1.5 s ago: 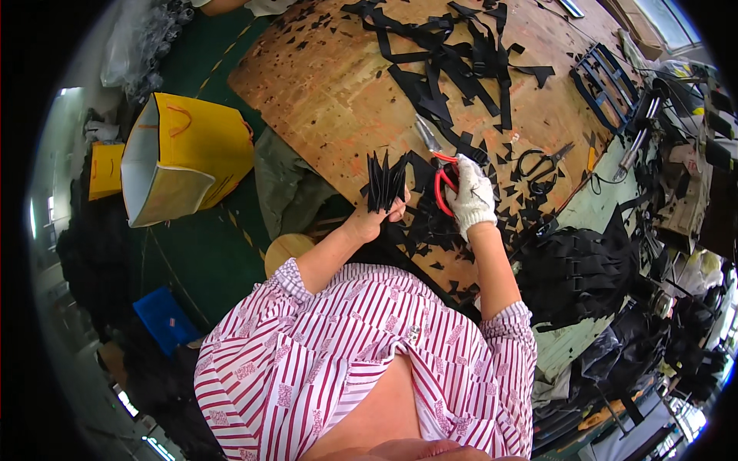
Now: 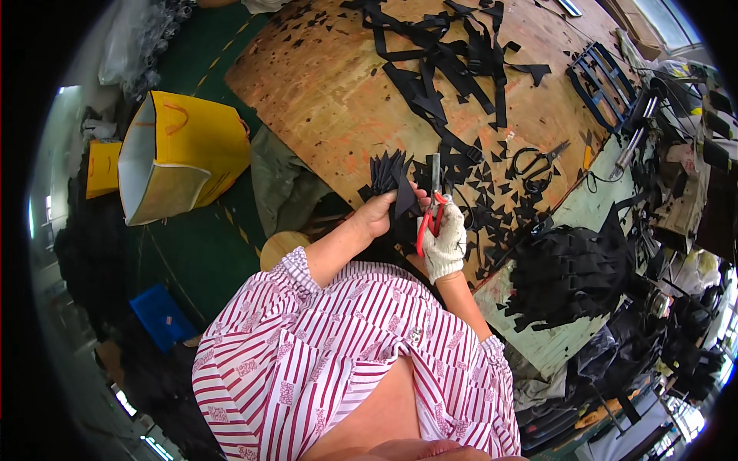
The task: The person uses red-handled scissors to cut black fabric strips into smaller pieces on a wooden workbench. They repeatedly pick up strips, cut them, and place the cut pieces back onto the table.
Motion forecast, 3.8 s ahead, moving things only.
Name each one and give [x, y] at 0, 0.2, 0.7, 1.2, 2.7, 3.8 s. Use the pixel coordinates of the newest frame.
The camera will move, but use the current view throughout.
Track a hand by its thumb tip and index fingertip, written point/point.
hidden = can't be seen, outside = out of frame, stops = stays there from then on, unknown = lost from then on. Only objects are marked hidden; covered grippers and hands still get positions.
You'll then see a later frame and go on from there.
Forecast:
red-handled scissors: [434, 204] [445, 200] [446, 228] [440, 226] [485, 225] [502, 245]
bundle of black fabric strips: [393, 182] [400, 184] [393, 178] [403, 189] [396, 184] [431, 65]
left hand: [407, 189]/[418, 185] [415, 193]/[422, 190] [411, 181]/[409, 180] [419, 195]/[418, 190] [398, 199]/[407, 176] [434, 27]/[440, 29]
right hand: [422, 221]/[435, 196] [425, 218]/[446, 200] [428, 255]/[455, 236] [422, 254]/[453, 232] [465, 239]/[469, 236] [478, 254]/[490, 252]

